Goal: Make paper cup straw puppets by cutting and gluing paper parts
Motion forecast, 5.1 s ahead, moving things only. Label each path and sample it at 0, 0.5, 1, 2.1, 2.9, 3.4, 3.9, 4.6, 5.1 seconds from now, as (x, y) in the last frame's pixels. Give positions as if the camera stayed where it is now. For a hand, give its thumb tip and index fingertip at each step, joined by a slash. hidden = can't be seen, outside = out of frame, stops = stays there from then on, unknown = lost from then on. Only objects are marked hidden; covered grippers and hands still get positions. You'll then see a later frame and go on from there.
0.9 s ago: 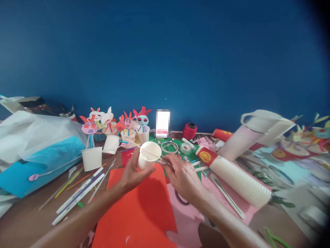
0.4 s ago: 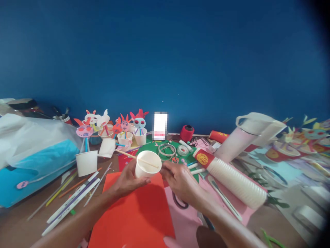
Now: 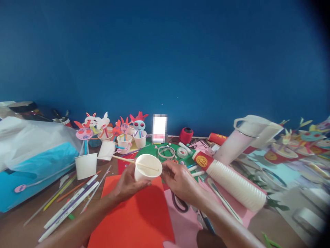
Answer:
white paper cup: (147, 168) (145, 166) (143, 164) (146, 168) (149, 170) (148, 169) (135, 154) (142, 164) (143, 166)
wooden chopstick: (141, 165) (143, 164) (148, 162) (144, 165) (138, 168) (169, 163) (182, 149) (188, 129) (191, 169)
left hand: (150, 182)/(148, 167) (149, 179)/(147, 163) (146, 176)/(149, 166) (148, 178)/(150, 166) (150, 180)/(152, 169) (146, 178)/(147, 157) (140, 164)/(133, 146) (142, 173)/(140, 157) (143, 176)/(141, 155)
right hand: (163, 173)/(161, 175) (162, 170)/(160, 172) (167, 165)/(164, 168) (170, 168)/(166, 166) (168, 164)/(165, 169) (183, 157)/(185, 165) (191, 149)/(195, 157) (195, 155)/(191, 138) (206, 174)/(188, 175)

